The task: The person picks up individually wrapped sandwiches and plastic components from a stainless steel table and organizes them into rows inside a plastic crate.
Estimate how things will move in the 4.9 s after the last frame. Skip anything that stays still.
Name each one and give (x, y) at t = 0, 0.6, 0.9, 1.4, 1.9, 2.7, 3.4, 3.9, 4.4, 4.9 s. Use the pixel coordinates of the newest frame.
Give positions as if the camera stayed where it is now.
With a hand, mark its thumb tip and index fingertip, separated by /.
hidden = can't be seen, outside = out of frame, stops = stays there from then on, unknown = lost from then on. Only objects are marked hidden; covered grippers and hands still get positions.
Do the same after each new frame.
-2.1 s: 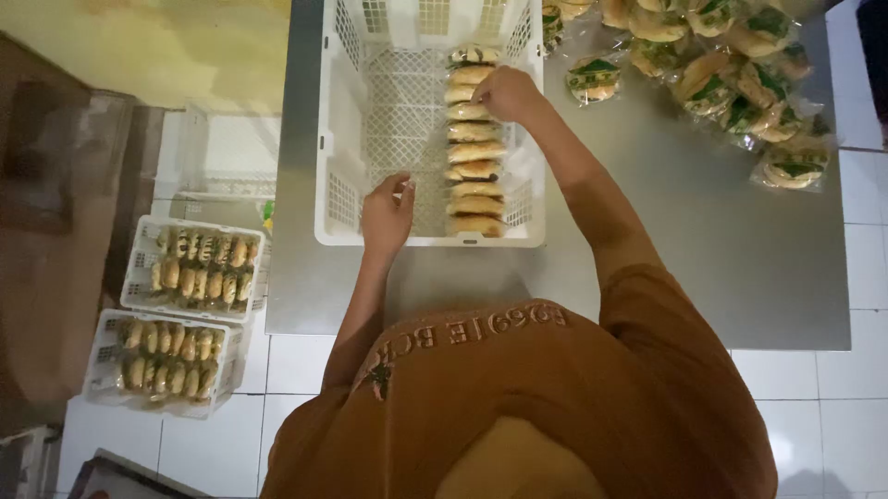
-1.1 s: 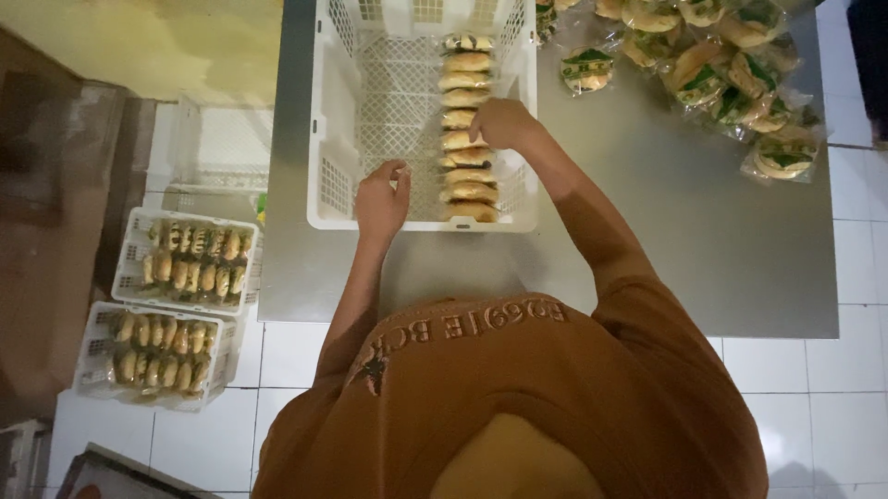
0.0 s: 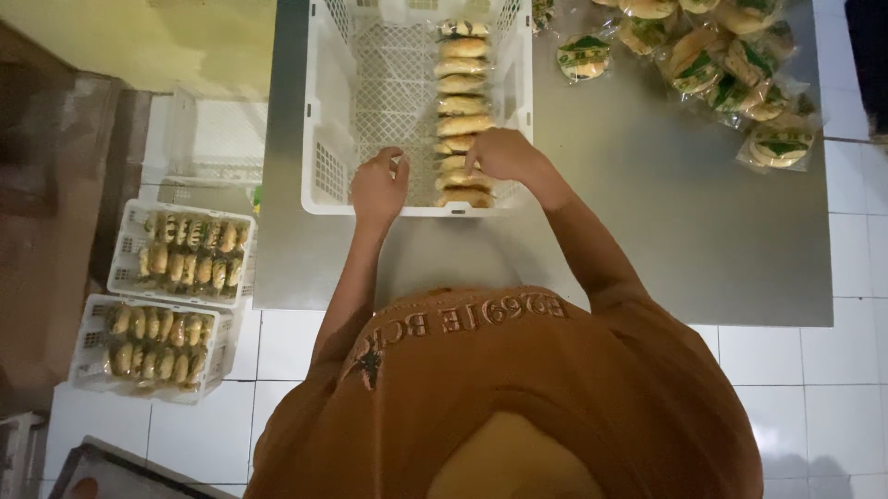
wrapped bun with green label: (583, 57) (583, 57) (583, 57) (584, 54) (591, 58) (467, 173) (511, 223) (499, 226) (483, 202) (496, 182)
left hand: (404, 160)/(399, 152) (463, 205)/(444, 206) (465, 205)/(461, 195) (460, 211)/(452, 213) (466, 205)/(431, 222) (400, 152)/(432, 143) (449, 178)/(465, 184) (450, 168)/(462, 193) (417, 163)/(433, 180) (422, 164)/(429, 172)
right hand: (484, 163)/(469, 172) (476, 207)/(483, 209) (477, 212)/(486, 210) (570, 59)/(600, 33) (569, 66)/(617, 44) (519, 181)/(517, 165) (570, 177)/(567, 180) (563, 182)/(588, 180) (534, 189)/(526, 178) (548, 176)/(541, 174)

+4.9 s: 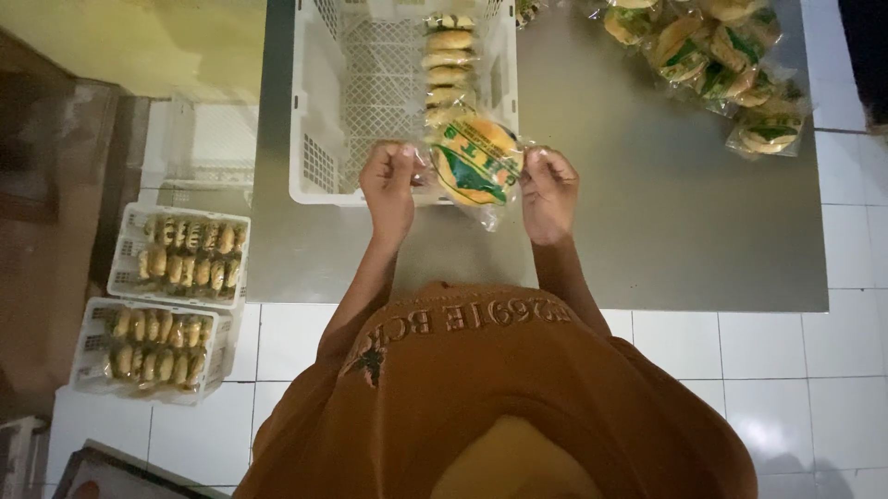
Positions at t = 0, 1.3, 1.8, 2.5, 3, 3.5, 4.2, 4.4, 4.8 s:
wrapped bun with green label: (476, 162) (453, 178) (428, 166) (480, 194) (462, 203) (460, 202) (472, 211) (454, 203) (438, 194)
left hand: (403, 147)/(411, 156) (391, 154)/(408, 164) (354, 162)/(380, 163) (423, 161)/(431, 157) (415, 157)/(437, 167) (411, 157)/(432, 166) (431, 162)/(447, 176) (408, 156)/(426, 167) (401, 158)/(419, 163)
right hand: (529, 157)/(523, 155) (505, 163)/(505, 181) (493, 185)/(491, 177) (533, 145)/(521, 156) (509, 154)/(499, 161) (502, 150)/(491, 152) (499, 155)/(492, 152) (517, 149)/(509, 122) (460, 183)/(435, 173)

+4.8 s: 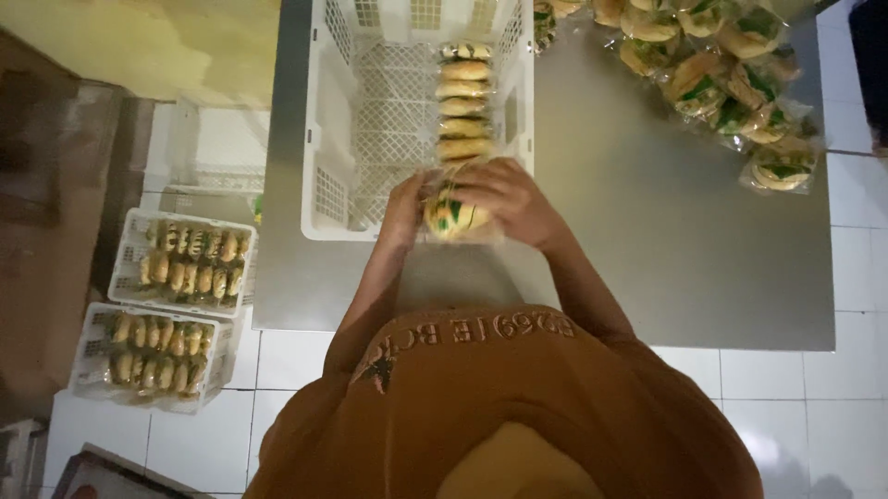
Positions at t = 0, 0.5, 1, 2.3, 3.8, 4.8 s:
wrapped bun with green label: (457, 209) (480, 2) (462, 25) (475, 45) stops
wrapped bun with green label: hidden hidden hidden (693, 59) (474, 214) (464, 231)
left hand: (419, 171)/(436, 176) (384, 197)/(380, 188) (383, 196)/(378, 188) (370, 188)/(361, 184) (419, 188)/(435, 186) (409, 196)/(414, 219)
right hand: (479, 200)/(455, 190) (499, 21)/outside (456, 47)/(458, 17) (735, 34)/(717, 46) (539, 183)/(531, 183) (527, 191)/(520, 211)

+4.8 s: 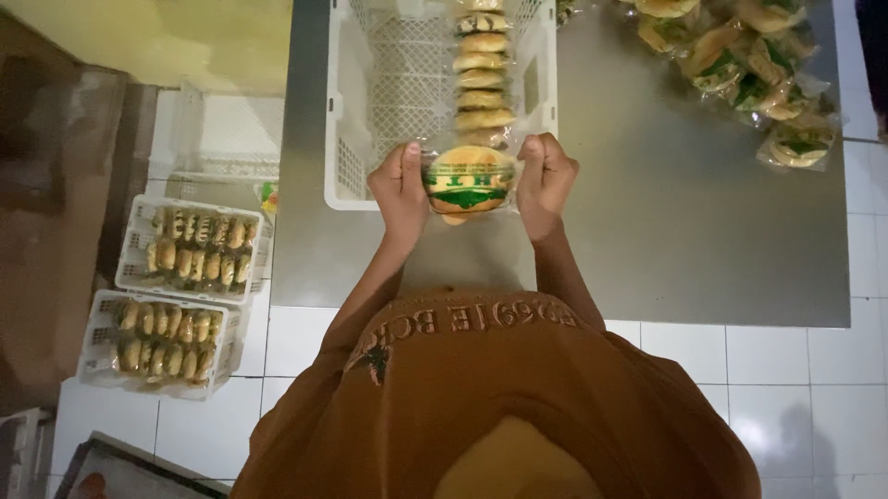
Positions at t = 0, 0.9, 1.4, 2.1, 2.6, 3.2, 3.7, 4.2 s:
wrapped bun with green label: (469, 182) (433, 154) (423, 169) (431, 197) (423, 196) (416, 201) (426, 204) (426, 204)
left hand: (414, 144)/(419, 170) (365, 123)/(387, 135) (395, 143)/(383, 134) (408, 194)/(392, 199) (413, 200)/(382, 203) (403, 181)/(379, 195) (408, 198)/(398, 181) (409, 196)/(397, 184)
right hand: (533, 139)/(526, 162) (491, 163)/(493, 165) (450, 196)/(452, 163) (458, 198)/(462, 200) (448, 196)/(457, 193) (585, 125)/(579, 121) (705, 96)/(687, 100) (707, 113)/(700, 113)

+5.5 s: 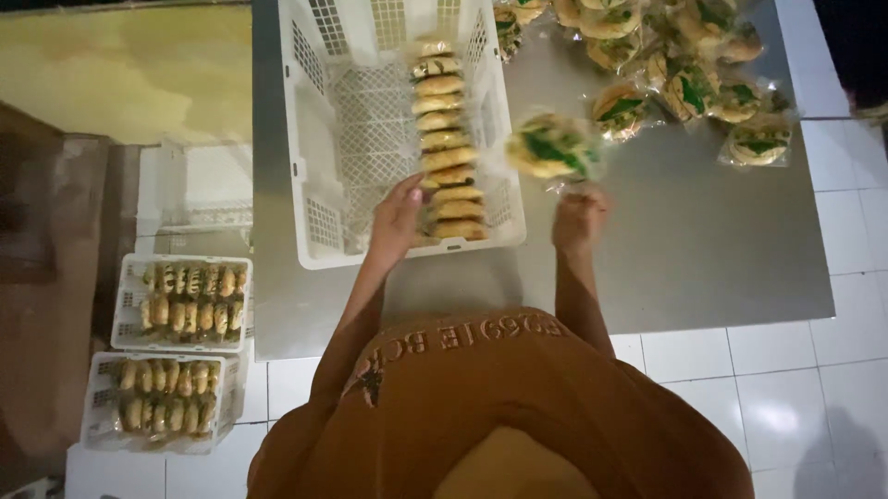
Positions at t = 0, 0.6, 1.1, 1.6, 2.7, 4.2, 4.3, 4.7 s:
wrapped bun with green label: (552, 147) (471, 198) (422, 214) (448, 233) (440, 255) (385, 203) stops
left hand: (419, 192)/(420, 178) (443, 213)/(433, 178) (372, 183)/(390, 181) (408, 193)/(417, 210) (430, 204)/(434, 210) (378, 201)/(374, 213) (363, 225)/(379, 215) (397, 198)/(372, 223)
right hand: (585, 200)/(573, 193) (516, 205)/(503, 170) (486, 208)/(466, 212) (477, 188)/(473, 190) (445, 241)/(435, 204) (394, 204)/(405, 198) stops

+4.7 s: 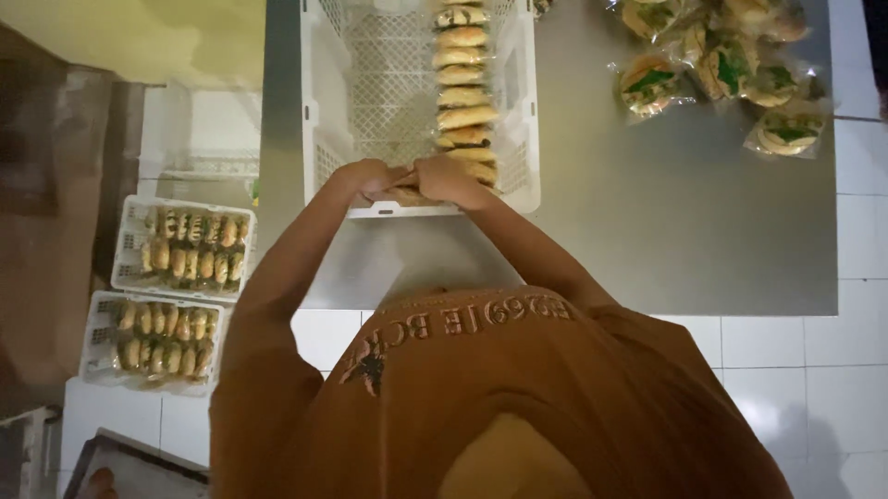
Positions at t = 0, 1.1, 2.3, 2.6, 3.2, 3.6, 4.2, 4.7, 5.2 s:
wrapped golden bun with green label: (648, 85) (656, 85) (469, 175) (440, 185) (460, 227) (460, 232) (471, 228) (464, 212) (433, 201)
left hand: (414, 173)/(385, 196) (381, 178)/(374, 165) (411, 142)/(430, 138) (376, 152)/(396, 165) (413, 180)/(422, 179) (406, 172)/(413, 191) (407, 178)/(414, 172) (413, 172)/(420, 190) (369, 166)/(387, 177)
right hand: (414, 178)/(420, 172) (673, 76)/(675, 74) (531, 186)/(531, 193) (507, 200)/(500, 206) (524, 182)/(512, 186) (535, 185)/(518, 190) (547, 184)/(535, 199) (550, 167)/(548, 192) (538, 174)/(528, 192)

